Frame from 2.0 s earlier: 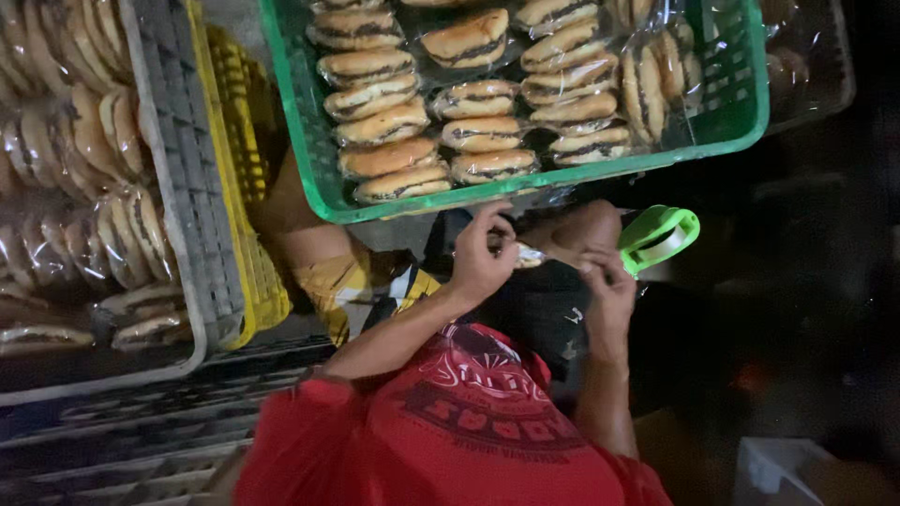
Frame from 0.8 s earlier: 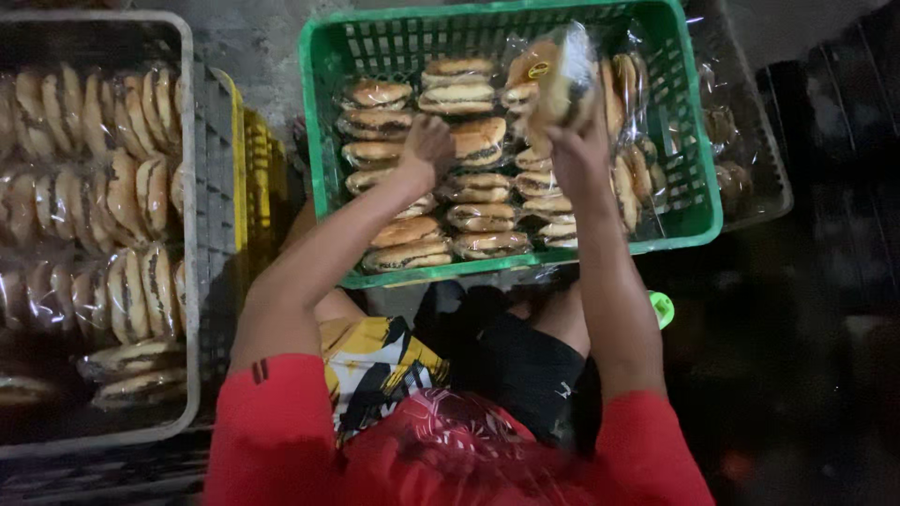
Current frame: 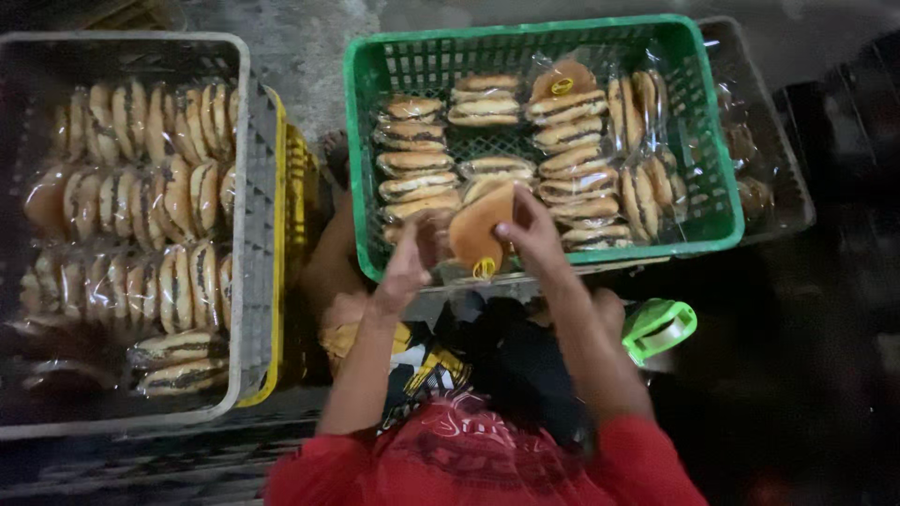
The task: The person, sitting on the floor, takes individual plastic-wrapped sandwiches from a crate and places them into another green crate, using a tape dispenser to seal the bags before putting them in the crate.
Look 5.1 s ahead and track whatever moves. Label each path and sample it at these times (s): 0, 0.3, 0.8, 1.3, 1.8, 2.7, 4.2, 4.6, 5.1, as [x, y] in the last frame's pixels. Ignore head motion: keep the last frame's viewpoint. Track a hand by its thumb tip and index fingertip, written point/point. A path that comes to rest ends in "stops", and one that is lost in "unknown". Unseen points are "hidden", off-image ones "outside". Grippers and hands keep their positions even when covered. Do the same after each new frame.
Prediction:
plastic-wrapped sandwich: [480, 229] [498, 272] [497, 309] [497, 300] [537, 325] [500, 326] [585, 325] [589, 341] [592, 329]
left hand: [440, 263]/[436, 215] [490, 279]/[480, 227] [485, 289]/[493, 277] [487, 274]/[485, 266] [472, 301]/[505, 265] [494, 279]/[498, 272] [550, 318]/[551, 303] [547, 322]/[553, 305] [544, 312]/[552, 295]
right hand: [496, 228]/[493, 192] [537, 239]/[527, 252] [508, 278]/[500, 283] [505, 302]/[509, 290] [538, 281]/[533, 291] [520, 297]/[515, 300] [575, 321]/[577, 331] [650, 349]/[645, 351] [618, 350]/[613, 353]

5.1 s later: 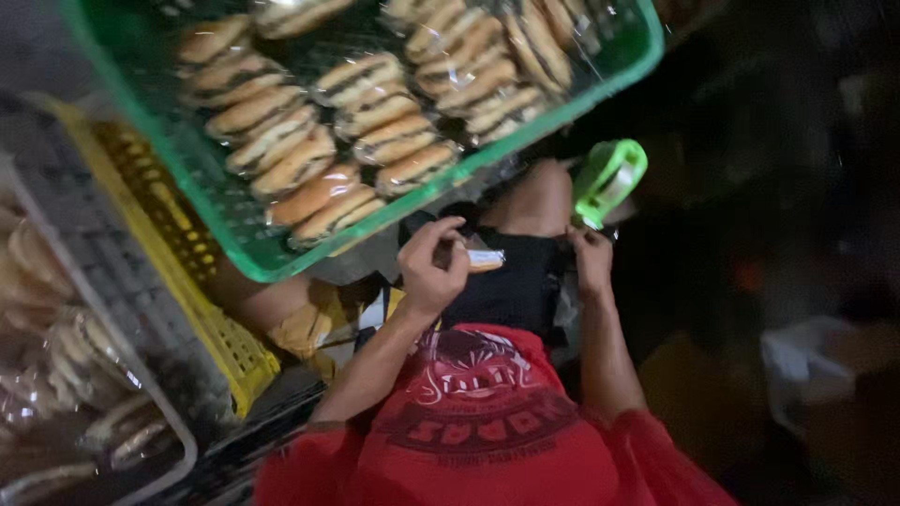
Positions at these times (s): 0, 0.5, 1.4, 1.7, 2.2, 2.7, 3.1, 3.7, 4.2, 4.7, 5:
plastic-wrapped sandwich: [480, 260] [456, 244] [313, 20] [316, 27] [302, 8] [312, 45] stops
plastic-wrapped sandwich: [301, 13] outside outside outside outside outside [371, 193] [401, 251] [421, 274] [427, 254] [448, 246]
left hand: [456, 238]/[456, 217] [442, 226]/[433, 208] [279, 4]/outside [270, 8]/outside outside outside [384, 210]/[347, 164] [380, 240]/[377, 219] [387, 219]/[388, 209] [410, 222]/[397, 204] [433, 231]/[432, 229]
right hand: [567, 230]/[565, 233] [460, 255]/[464, 230] [330, 40]/[313, 13] [338, 43]/[326, 21] [312, 34]/outside [333, 66]/[334, 56] [395, 156]/[387, 153] [416, 205]/[400, 213] [418, 228]/[416, 229] [433, 227]/[431, 217] [452, 232]/[454, 228]

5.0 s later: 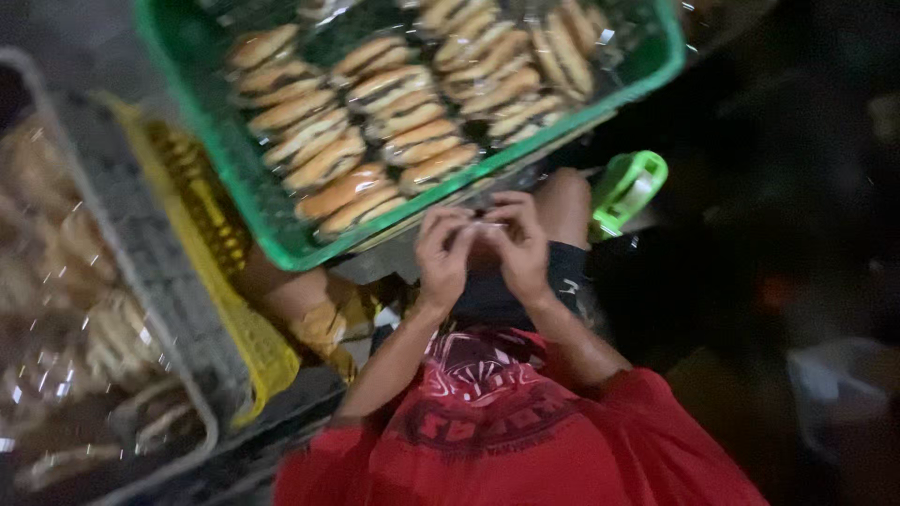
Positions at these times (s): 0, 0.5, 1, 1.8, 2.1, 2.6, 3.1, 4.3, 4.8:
plastic-wrapped sandwich: [484, 242] [498, 256] [491, 242] [394, 113] outside [337, 25] [339, 10] stops
plastic-wrapped sandwich: [326, 6] [326, 6] [326, 6] [326, 6] [326, 6] outside [397, 193] [429, 248] [446, 224]
left hand: [471, 227]/[469, 224] [491, 229]/[484, 214] [478, 222]/[473, 208] [407, 178]/[376, 129] outside outside [413, 198]/[382, 164] [410, 204]/[408, 189] [431, 201]/[415, 178]
right hand: [489, 229]/[490, 225] [625, 208]/[626, 212] [566, 238]/[568, 232] [408, 156]/[421, 90] outside outside [423, 149]/[418, 154] [434, 214]/[433, 213] [455, 200]/[458, 191]

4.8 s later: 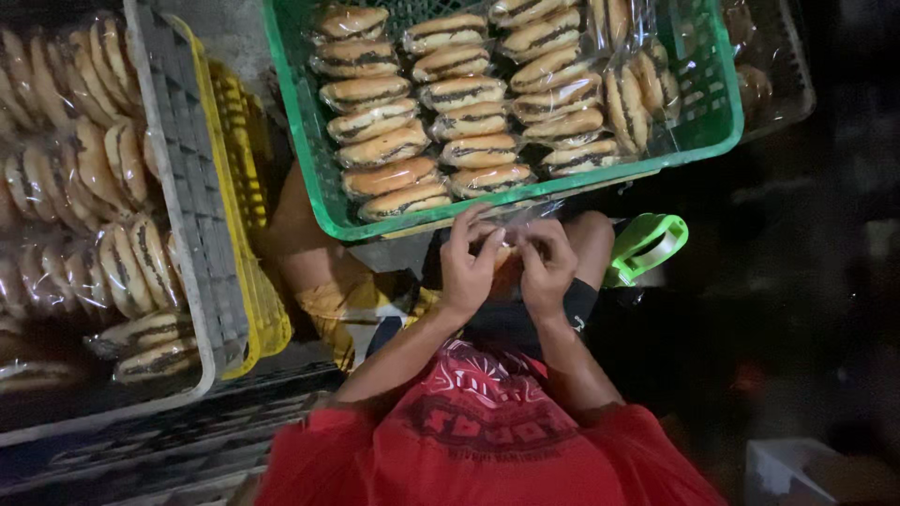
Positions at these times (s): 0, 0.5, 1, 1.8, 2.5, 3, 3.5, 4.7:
plastic-wrapped sandwich: [505, 257] [528, 260] [539, 282] [533, 277] [540, 101] outside stops
plastic-wrapped sandwich: [582, 156] [582, 156] [582, 156] [582, 156] [582, 156] [582, 156] outside [555, 263]
pair of plastic-wrapped sandwiches: [561, 114] [561, 114] [561, 114] [561, 114] [561, 114] [579, 90] [498, 7] [438, 91]
left hand: [499, 233]/[489, 207] [523, 247]/[522, 245] [532, 261]/[536, 246] [529, 264]/[529, 254] [515, 113]/[529, 69] [541, 113]/[554, 80] [465, 21]/[466, 12] [494, 256]/[517, 189]
right hand: [520, 237]/[525, 230] [539, 248]/[540, 254] [649, 277]/[641, 283] [551, 274]/[562, 259] [638, 123]/[635, 139] [646, 100]/[647, 112] [548, 137]/[557, 129] [562, 217]/[553, 222]

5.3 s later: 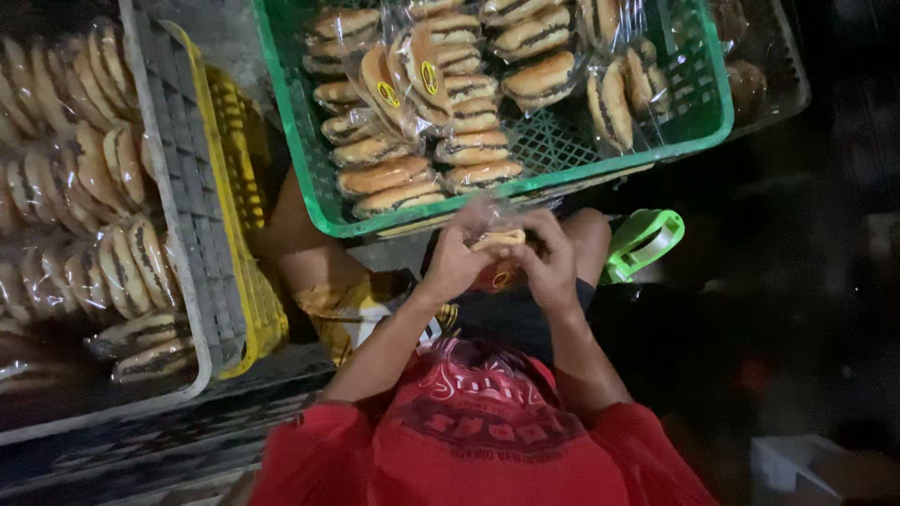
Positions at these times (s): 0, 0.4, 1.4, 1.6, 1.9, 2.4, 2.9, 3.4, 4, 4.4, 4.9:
plastic-wrapped sandwich: [498, 256] [509, 273] [539, 272] [540, 278] [545, 278] [532, 268] [537, 211] [546, 138] [551, 145] stops
plastic-wrapped sandwich: [540, 77] [540, 77] [540, 77] [540, 77] [540, 77] [540, 77] [540, 77] [546, 64] [526, 135] [511, 228] [492, 229]
left hand: [502, 246]/[497, 210] [505, 226]/[507, 217] [522, 252]/[524, 241] [521, 260]/[526, 244] [523, 262]/[533, 242] [520, 255]/[523, 245] [547, 249]/[531, 197] [528, 83]/[517, 71] [534, 182]/[508, 129] [470, 222]/[484, 176] [496, 230]/[484, 180]
right hand: [518, 242]/[518, 230] [524, 239]/[523, 239] [605, 257]/[605, 257] [635, 263]/[630, 266] [614, 283]/[611, 290] [539, 268]/[554, 250] [543, 250]/[584, 208] [542, 141]/[539, 133] [566, 131]/[553, 128] [534, 182]/[530, 194] [519, 214]/[516, 202]

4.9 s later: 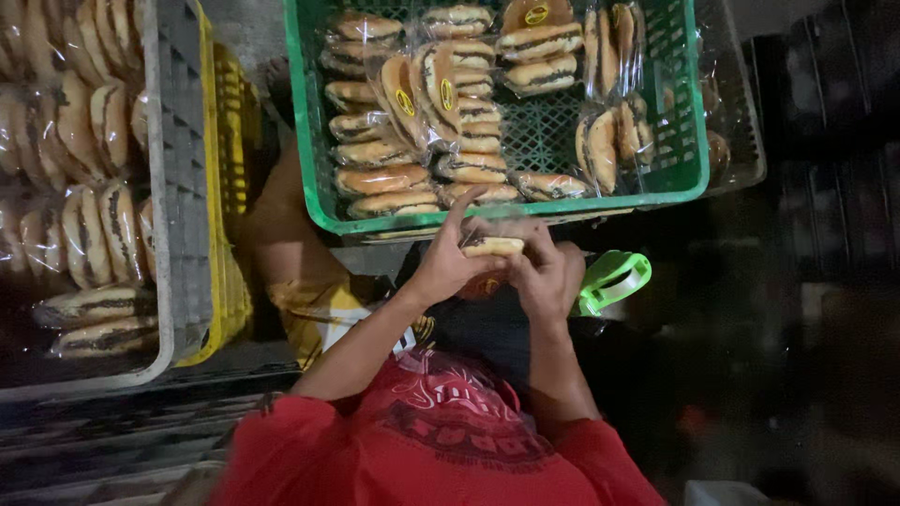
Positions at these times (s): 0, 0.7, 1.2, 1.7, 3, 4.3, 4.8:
plastic-wrapped sandwich: [489, 259] [503, 277] [513, 277] [528, 298] [517, 305] stops
left hand: [495, 261]/[490, 212] [506, 252]/[499, 240] [514, 261]/[509, 251] [518, 277]/[522, 272] [507, 285]/[512, 282] stops
right hand: [517, 248]/[515, 237] [517, 254]/[520, 248] [533, 266]/[542, 270] [609, 307]/[605, 315] [597, 324]/[591, 333] [655, 415]/[656, 412] [651, 360]/[642, 362]

